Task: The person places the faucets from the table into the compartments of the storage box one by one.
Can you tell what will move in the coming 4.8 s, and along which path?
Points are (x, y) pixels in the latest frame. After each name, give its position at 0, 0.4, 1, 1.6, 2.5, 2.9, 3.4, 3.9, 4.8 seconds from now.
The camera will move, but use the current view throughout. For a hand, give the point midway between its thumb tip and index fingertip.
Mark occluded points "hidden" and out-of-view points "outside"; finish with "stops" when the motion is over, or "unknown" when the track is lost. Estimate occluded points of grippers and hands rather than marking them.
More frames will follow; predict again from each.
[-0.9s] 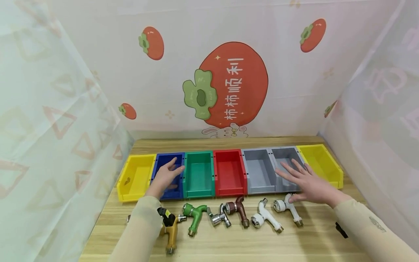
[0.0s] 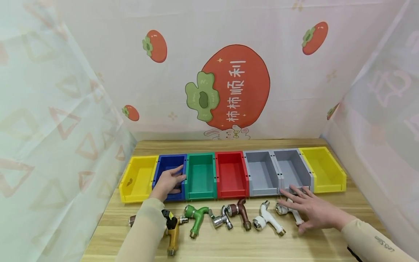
white faucet: (290, 210) (290, 210) (291, 212) (291, 212) (298, 194) (304, 184) (311, 176) (317, 170) (320, 162)
right hand: (286, 219) (288, 224) (290, 226) (289, 225) (299, 210) (305, 198) (308, 188) (312, 182) (316, 173)

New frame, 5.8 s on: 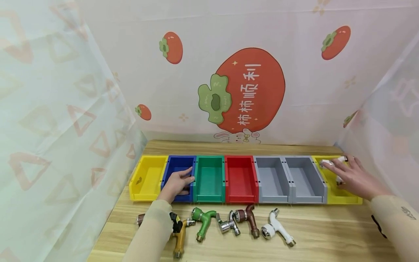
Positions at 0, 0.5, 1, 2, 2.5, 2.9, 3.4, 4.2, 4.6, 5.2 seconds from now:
white faucet: (335, 166) (336, 167) (336, 170) (335, 173) (332, 176) stops
right hand: (328, 176) (329, 177) (328, 180) (325, 183) (324, 180) (328, 179) (320, 172) (287, 212) (279, 233) (277, 242)

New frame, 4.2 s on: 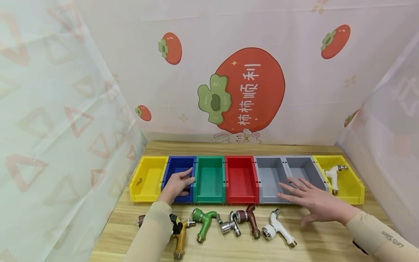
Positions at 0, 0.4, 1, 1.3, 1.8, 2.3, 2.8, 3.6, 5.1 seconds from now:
white faucet: (277, 226) (277, 226) (277, 226) (277, 226) (277, 225) (278, 213) (285, 199) (294, 187) (301, 178)
right hand: (287, 213) (280, 234) (278, 243) (277, 243) (275, 237) (277, 227) (283, 215) (291, 202) (299, 193)

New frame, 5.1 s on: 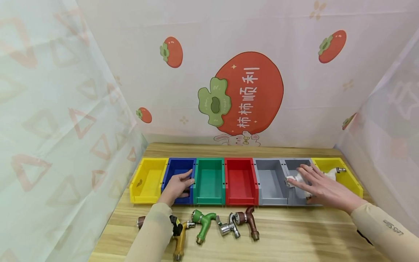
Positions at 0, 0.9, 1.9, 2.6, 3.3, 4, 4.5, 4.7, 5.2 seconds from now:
right hand: (297, 194) (298, 189) (302, 188) (302, 188) (301, 189) (290, 188) (273, 199) (266, 205) (252, 221)

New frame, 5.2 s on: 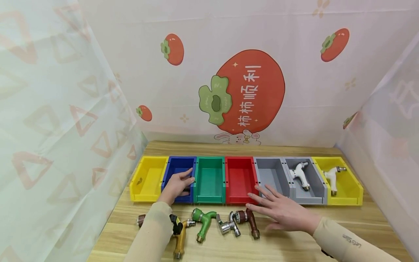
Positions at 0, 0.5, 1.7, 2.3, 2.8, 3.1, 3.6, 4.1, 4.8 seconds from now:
dark red-brown faucet: (248, 218) (248, 218) (249, 220) (251, 224) (253, 226) (253, 227) (255, 228) (261, 218) (269, 201)
right hand: (253, 220) (243, 235) (243, 235) (246, 237) (247, 238) (247, 239) (250, 241) (256, 232) (264, 214)

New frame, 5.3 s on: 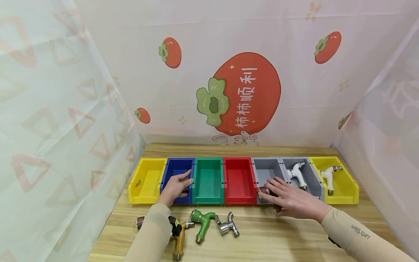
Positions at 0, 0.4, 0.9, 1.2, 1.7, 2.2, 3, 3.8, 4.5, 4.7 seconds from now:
dark red-brown faucet: (271, 194) (271, 191) (271, 186) (272, 185) (273, 183) (272, 182) stops
right hand: (267, 208) (267, 206) (268, 202) (268, 200) (268, 197) (268, 196) (267, 194) (266, 193) unknown

